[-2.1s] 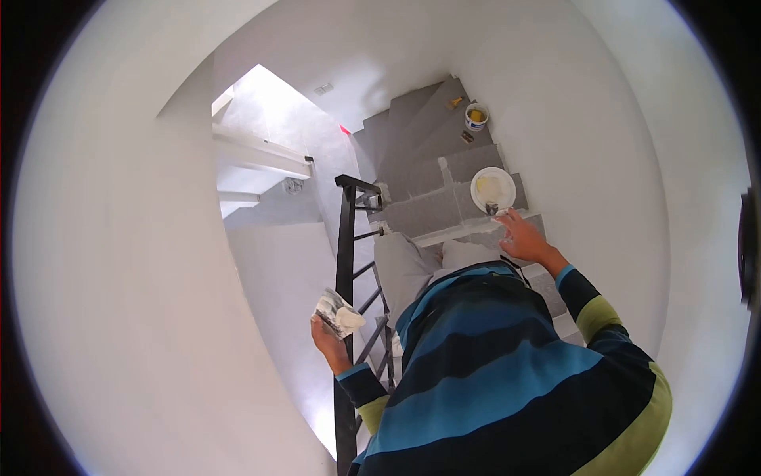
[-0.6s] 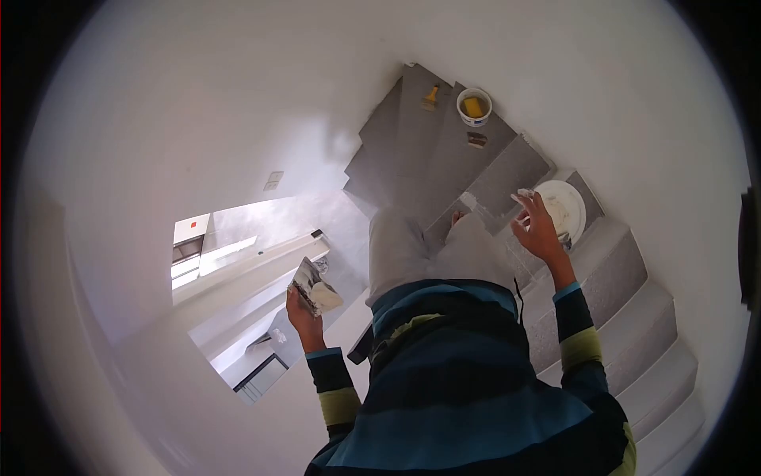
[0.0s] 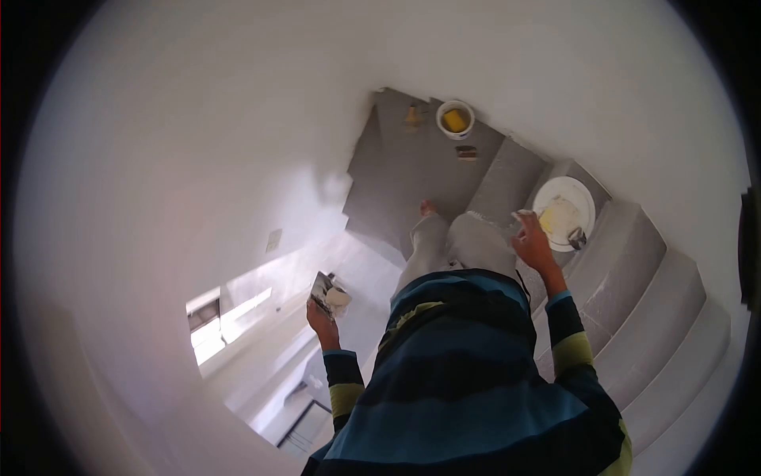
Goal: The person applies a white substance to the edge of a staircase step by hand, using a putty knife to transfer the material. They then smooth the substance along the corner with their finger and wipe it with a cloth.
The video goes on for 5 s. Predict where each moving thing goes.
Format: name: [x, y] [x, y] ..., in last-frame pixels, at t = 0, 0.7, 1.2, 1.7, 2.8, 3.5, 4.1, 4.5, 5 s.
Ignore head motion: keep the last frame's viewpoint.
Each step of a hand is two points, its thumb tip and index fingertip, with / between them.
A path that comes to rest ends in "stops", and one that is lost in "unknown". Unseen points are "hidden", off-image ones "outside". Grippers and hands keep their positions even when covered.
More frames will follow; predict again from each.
wide metal putty knife loaded with white putty: [329, 295] [315, 247] [306, 121] [374, 87] [417, 108] [386, 98] [383, 103] [390, 104] [409, 108]
left hand: [310, 297]/[316, 287] [297, 246]/[302, 239] [293, 111]/[303, 108] [373, 71]/[381, 76] [425, 94]/[434, 104] [392, 86]/[398, 92] [386, 91]/[392, 99] [396, 92]/[401, 100] [418, 97]/[424, 107]
right hand: [517, 233]/[519, 210] [456, 165]/[458, 144] [436, 129]/[443, 116] [441, 166]/[453, 166] [403, 192]/[417, 199] [514, 197]/[517, 205] [545, 200]/[540, 207] [538, 177]/[536, 189] [396, 195]/[395, 202]

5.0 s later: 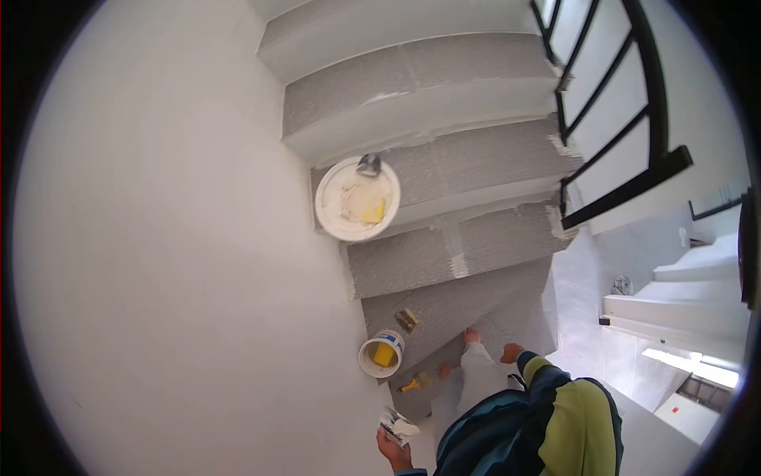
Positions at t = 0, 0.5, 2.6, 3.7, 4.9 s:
wide metal putty knife loaded with white putty: [397, 426] [381, 399] hidden [396, 428] [387, 430]
left hand: [380, 426]/[386, 412] [361, 396]/[369, 381] [375, 403]/[383, 387] [375, 429]/[382, 415] [367, 431]/[374, 418]
right hand: [497, 357]/[503, 351] [475, 327]/[476, 314] [515, 338]/[519, 337] [510, 366]/[512, 356] [514, 367]/[516, 357]

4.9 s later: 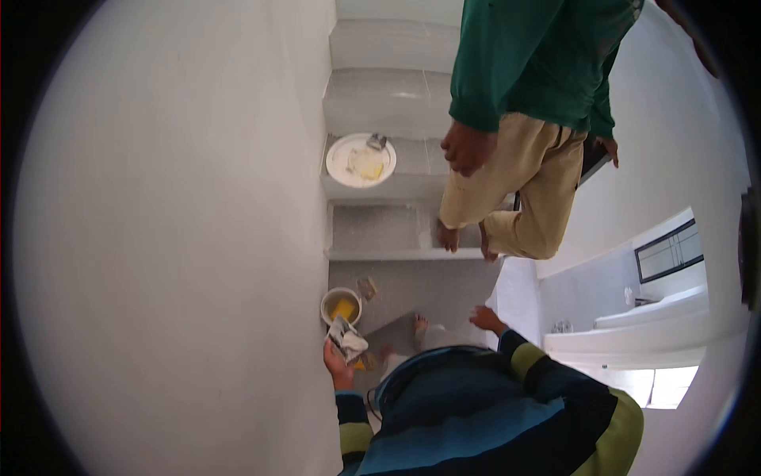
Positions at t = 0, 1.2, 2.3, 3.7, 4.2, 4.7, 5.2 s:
wide metal putty knife loaded with white putty: [347, 339] [362, 298] [334, 139] [337, 53] [360, 28] outside outside
left hand: [327, 336]/[336, 324] [345, 285]/[356, 278] [321, 126]/[333, 129] [328, 46]/[336, 50] [353, 22]/[360, 27] outside outside
right hand: [468, 318]/[469, 313] [423, 292]/[421, 276] [445, 166]/[450, 161] [497, 18]/[506, 10] outside outside/[577, 2] [563, 2]/[581, 13]

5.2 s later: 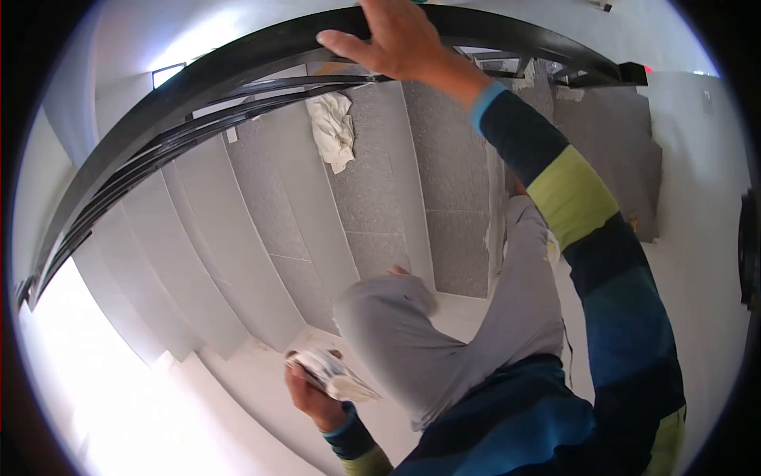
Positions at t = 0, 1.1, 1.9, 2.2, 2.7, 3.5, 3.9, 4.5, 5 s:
wide metal putty knife loaded with white putty: [329, 374] [371, 172] [346, 153] [348, 155] [347, 154] [346, 154] [347, 152] [355, 153] [354, 152]
left hand: [297, 366]/[307, 348] [358, 154]/[366, 156] [341, 142]/[348, 135] [342, 142]/[350, 137] [341, 142]/[349, 136] [340, 140]/[349, 132] [342, 140]/[351, 131] [351, 141]/[362, 135] [350, 140]/[359, 133]
right hand: [332, 42]/outside [382, 219]/[378, 194] [385, 226]/[412, 215] [384, 222]/[408, 209] [381, 218]/[403, 203] [388, 217]/[408, 212] [382, 213]/[404, 200] [385, 223]/[407, 220] [385, 217]/[406, 211]

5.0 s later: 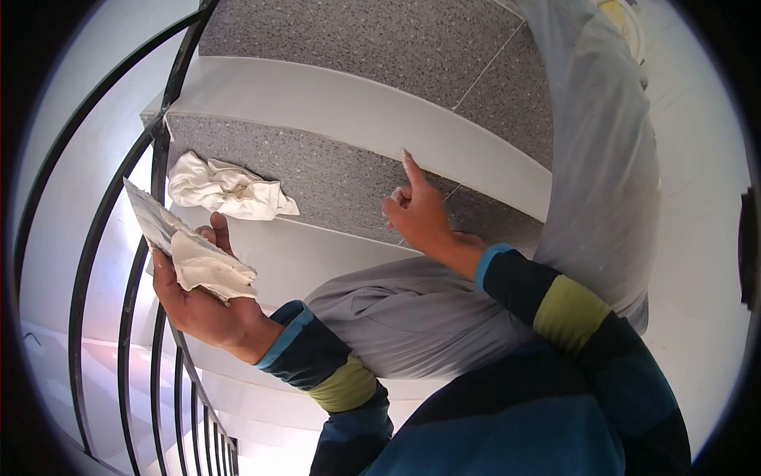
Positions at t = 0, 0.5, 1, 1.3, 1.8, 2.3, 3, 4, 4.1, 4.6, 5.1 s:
wide metal putty knife loaded with white putty: [191, 246] [187, 250] [185, 254] [185, 249] [183, 244] [199, 233] [266, 206] [227, 213] [226, 214] [230, 216] [232, 218]
left hand: [152, 263]/[163, 218] [151, 261]/[160, 213] [152, 262]/[167, 226] [150, 258]/[162, 210] [147, 254]/[160, 204] [154, 244]/[164, 211] [216, 197]/[234, 197] [178, 223]/[192, 201] [178, 223]/[192, 202] [180, 228]/[193, 210] [180, 231]/[193, 210]
right hand: [389, 199]/[407, 152] [403, 212]/[422, 158] [404, 209]/[431, 164] [388, 208]/[403, 155] [390, 215]/[405, 156] [369, 205]/[370, 152] [358, 262]/[285, 242] [381, 192]/[382, 147] [376, 199]/[375, 150] [356, 199]/[357, 141] [340, 190]/[341, 133]

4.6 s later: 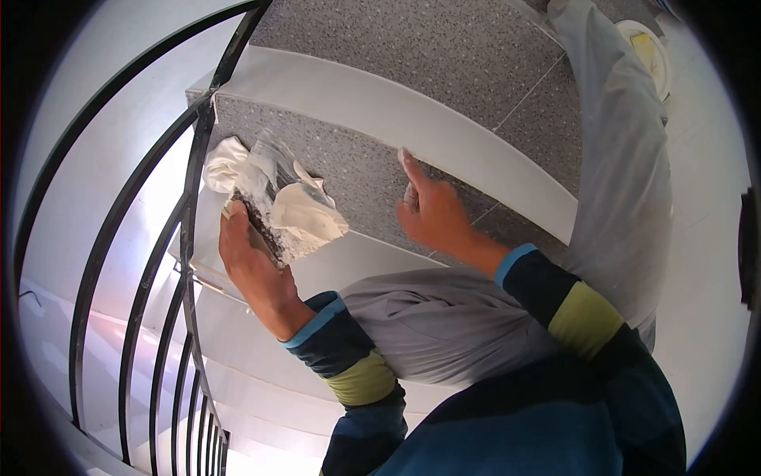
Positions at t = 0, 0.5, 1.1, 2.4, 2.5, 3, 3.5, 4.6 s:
right hand: [406, 204]/[411, 149] [390, 194]/[397, 139] [417, 196]/[441, 157] [416, 228]/[433, 175] [424, 214]/[450, 166] [415, 203]/[441, 158] [387, 223]/[388, 165] [431, 197]/[447, 158]

